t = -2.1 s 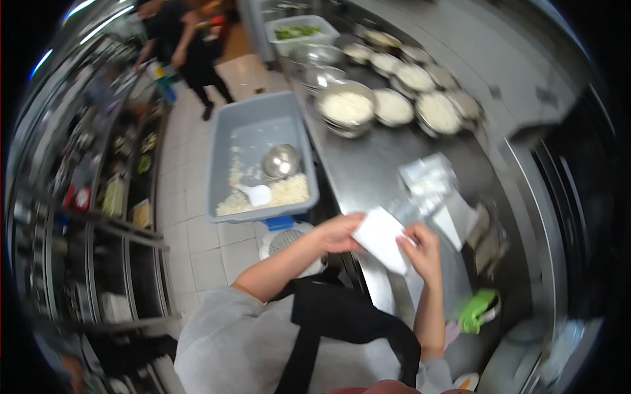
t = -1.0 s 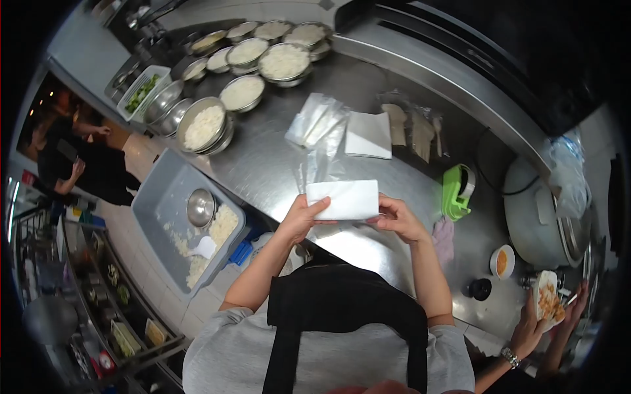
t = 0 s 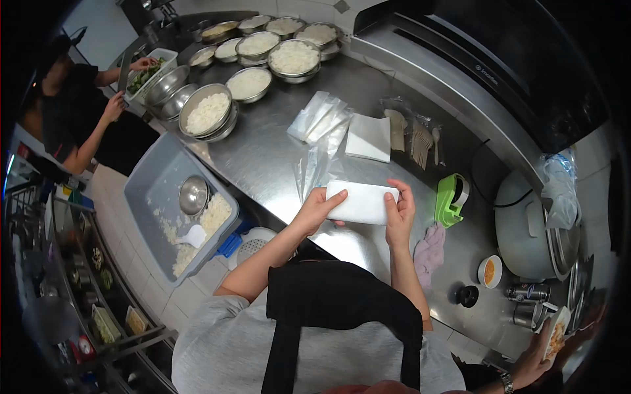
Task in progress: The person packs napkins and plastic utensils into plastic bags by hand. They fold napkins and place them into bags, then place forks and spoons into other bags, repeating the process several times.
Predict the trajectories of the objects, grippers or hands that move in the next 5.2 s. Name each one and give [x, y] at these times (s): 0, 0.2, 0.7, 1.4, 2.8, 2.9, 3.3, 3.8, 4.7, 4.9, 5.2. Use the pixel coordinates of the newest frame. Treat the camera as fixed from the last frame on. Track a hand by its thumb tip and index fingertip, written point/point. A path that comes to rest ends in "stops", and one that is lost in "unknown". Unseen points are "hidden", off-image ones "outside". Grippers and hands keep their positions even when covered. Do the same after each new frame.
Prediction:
folded white napkin: [361, 203] [361, 204] [356, 232] [419, 214] [330, 190] [324, 191] [313, 194] [319, 196] stops
clear plastic bag: [314, 170] [315, 172] [325, 188] [329, 196] [345, 203] [341, 202] [330, 198] [337, 203] [343, 202] stops
left hand: [345, 188]/[352, 193] [346, 194]/[351, 199] [350, 220]/[349, 223] [308, 197]/[314, 191] [365, 249]/[388, 236] [362, 248]/[385, 232] [351, 235]/[367, 222] [321, 198]/[318, 177] unknown
right hand: [388, 187]/[388, 184] [387, 193]/[387, 191] [373, 214]/[370, 205] [414, 233]/[419, 217] [338, 197]/[338, 176] [334, 194]/[334, 178] [323, 194]/[324, 181] [339, 210]/[342, 195] [401, 143]/[405, 143] [400, 142]/[405, 147] [401, 168]/[403, 175]

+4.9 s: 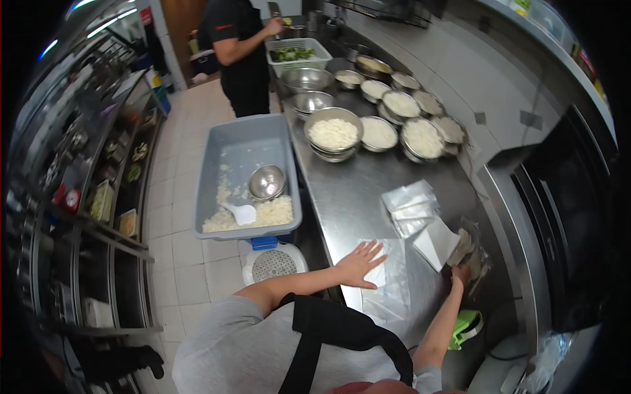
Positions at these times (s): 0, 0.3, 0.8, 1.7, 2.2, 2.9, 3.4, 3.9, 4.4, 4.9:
cream plastic fork: hidden [447, 281] [362, 275] [339, 280] [337, 281] [337, 282] [341, 279] [337, 285] stops
cream plastic spoon: hidden hidden hidden hidden [481, 276] [476, 282] [434, 281] [357, 267] [358, 281] [362, 272]
right hand: [455, 261]/[456, 267] [445, 283]/[442, 289] [360, 293]/[360, 296] [471, 281]/[476, 280] [469, 287]/[471, 287] [468, 282]/[465, 286] [413, 294]/[412, 297] [354, 292]/[348, 298] [355, 293]/[350, 298] [358, 295]/[354, 294]

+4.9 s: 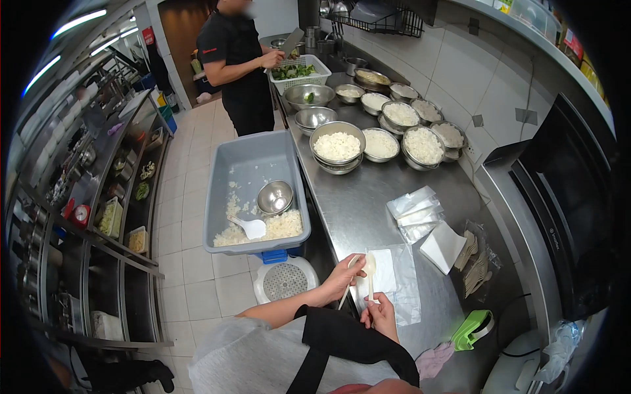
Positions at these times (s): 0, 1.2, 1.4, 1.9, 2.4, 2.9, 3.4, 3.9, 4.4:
cream plastic fork: [347, 290] [359, 277] [354, 282] [347, 279] [365, 283] [435, 319] [431, 316] [433, 310] [408, 327]
cream plastic spoon: [371, 277] [357, 275] [355, 280] [348, 279] [365, 283] [435, 317] [432, 314] [433, 311] [408, 328]
left hand: [361, 255]/[366, 257] [359, 246]/[365, 246] [353, 240]/[355, 250] [336, 221]/[342, 242] [359, 231]/[361, 251] [408, 319]/[417, 304] [401, 315]/[408, 314] [407, 295]/[410, 294] [410, 309]/[409, 308]
right hand: [368, 299]/[364, 299] [354, 295]/[352, 288] [361, 295]/[353, 291] [356, 301]/[347, 298] [371, 298]/[369, 287] [428, 336]/[425, 332] [426, 333]/[423, 329] [430, 334]/[427, 331] [412, 342]/[408, 340]

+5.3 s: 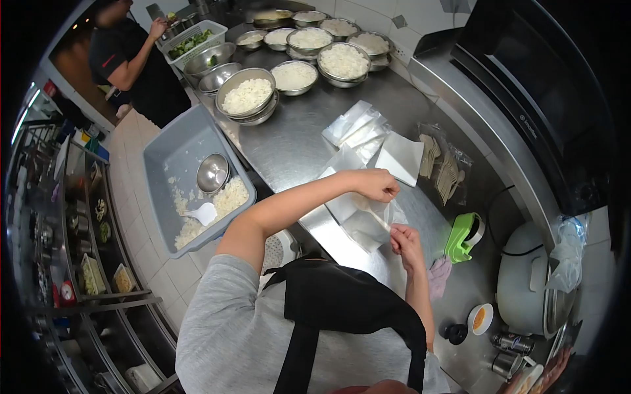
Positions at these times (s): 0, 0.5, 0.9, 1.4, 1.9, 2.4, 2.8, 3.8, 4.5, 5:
folded white napkin: [341, 204] [344, 168] hidden hidden hidden hidden hidden [347, 218] [347, 216] [363, 211]
clear plastic bag: [357, 204] [365, 170] [363, 199] [354, 212] [352, 208] [362, 200] [369, 189] [356, 219] [356, 217] [376, 195]
left hand: [386, 197]/[385, 194] [362, 142]/[359, 143] [371, 177]/[368, 174] [348, 204]/[345, 202] [349, 205]/[346, 204] [342, 202]/[342, 196] [320, 187]/[320, 185] [320, 221]/[318, 212] [329, 218]/[330, 198] [351, 213]/[358, 208]
right hand: [392, 227]/[385, 227] [402, 196]/[405, 195] [397, 180]/[403, 169] [376, 194]/[383, 190] [389, 188]/[394, 186] [398, 185]/[402, 183] [419, 189]/[420, 192] [398, 216]/[396, 218] [400, 211]/[399, 217] [399, 146]/[403, 157]

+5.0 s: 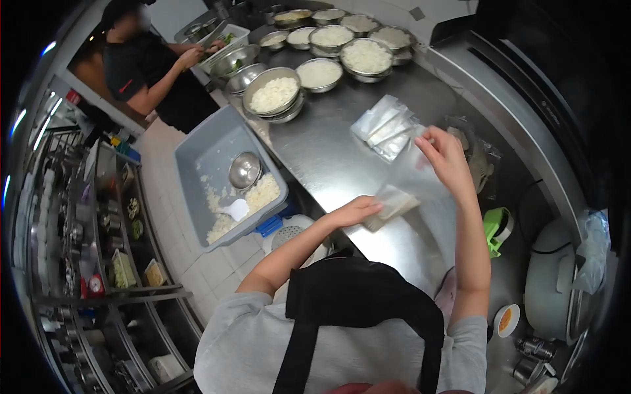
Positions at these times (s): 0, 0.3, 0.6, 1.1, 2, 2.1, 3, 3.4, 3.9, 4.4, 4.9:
folded white napkin: [390, 204] [374, 196] [372, 205] [366, 205] [370, 199] [370, 198] [356, 224] [338, 239] [347, 212] [350, 224] [354, 221]
clear plastic bag: [403, 188] [379, 177] [374, 178] [376, 175] [377, 172] [378, 170] [368, 219] [357, 234] [357, 193] [363, 207] [366, 200]
cream plastic fork: [392, 212] [379, 207] [381, 211] [380, 208] [379, 203] [380, 203] [347, 233] [336, 244] [352, 224] [354, 234] [360, 231]
cream plastic spoon: [394, 213] [382, 206] [384, 211] [382, 207] [382, 202] [383, 201] [349, 231] [337, 241] [354, 223] [356, 234] [362, 230]
left hand: [379, 207]/[386, 202] [366, 190]/[382, 192] [365, 189]/[381, 186] [360, 185]/[377, 185] [364, 189]/[370, 171] [366, 190]/[373, 174] [359, 215]/[364, 204] [345, 228]/[352, 223] [345, 198]/[355, 194] [350, 210]/[361, 205] [353, 205]/[363, 198]
right hand: [422, 137]/[427, 148] [410, 141]/[404, 144] [387, 153]/[390, 155] [383, 160]/[386, 161] [379, 166]/[381, 156] [381, 164]/[384, 153] [390, 176]/[391, 165] [388, 204]/[391, 203] [386, 191]/[376, 188] [404, 166]/[405, 169] [381, 197]/[374, 187]

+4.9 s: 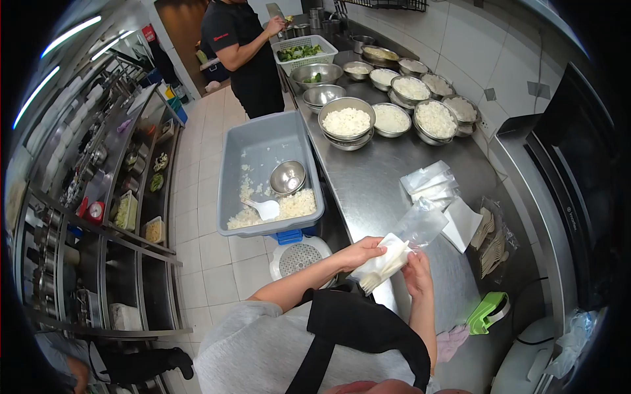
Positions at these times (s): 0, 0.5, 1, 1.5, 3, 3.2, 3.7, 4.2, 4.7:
folded white napkin: [382, 260] [391, 261] [401, 253] [394, 254] [415, 249] [415, 250] [409, 256] [400, 263] [401, 264]
clear plastic bag: [398, 246] [408, 244] [415, 239] [409, 237] [407, 259] [407, 263] [408, 257] [400, 263] [402, 261]
cream plastic fork: [384, 271] [395, 270] [404, 261] [395, 263] hidden hidden hidden hidden hidden
cream plastic spoon: [385, 271] [397, 270] [406, 261] [397, 263] hidden hidden hidden hidden hidden
left hand: [387, 246]/[396, 244] [392, 253]/[401, 251] [396, 260]/[403, 252] [401, 239]/[405, 245] [387, 271]/[395, 269] [383, 274]/[394, 273] [402, 250]/[394, 259] [404, 253]/[407, 263] [404, 251]/[404, 256]
right hand: [413, 248]/[409, 238] [420, 230]/[420, 231] [426, 221]/[426, 222] [453, 218]/[451, 217] [407, 282]/[410, 273] [403, 288]/[406, 277] [416, 268]/[413, 273] [419, 276]/[415, 279] [492, 323]/[488, 325]

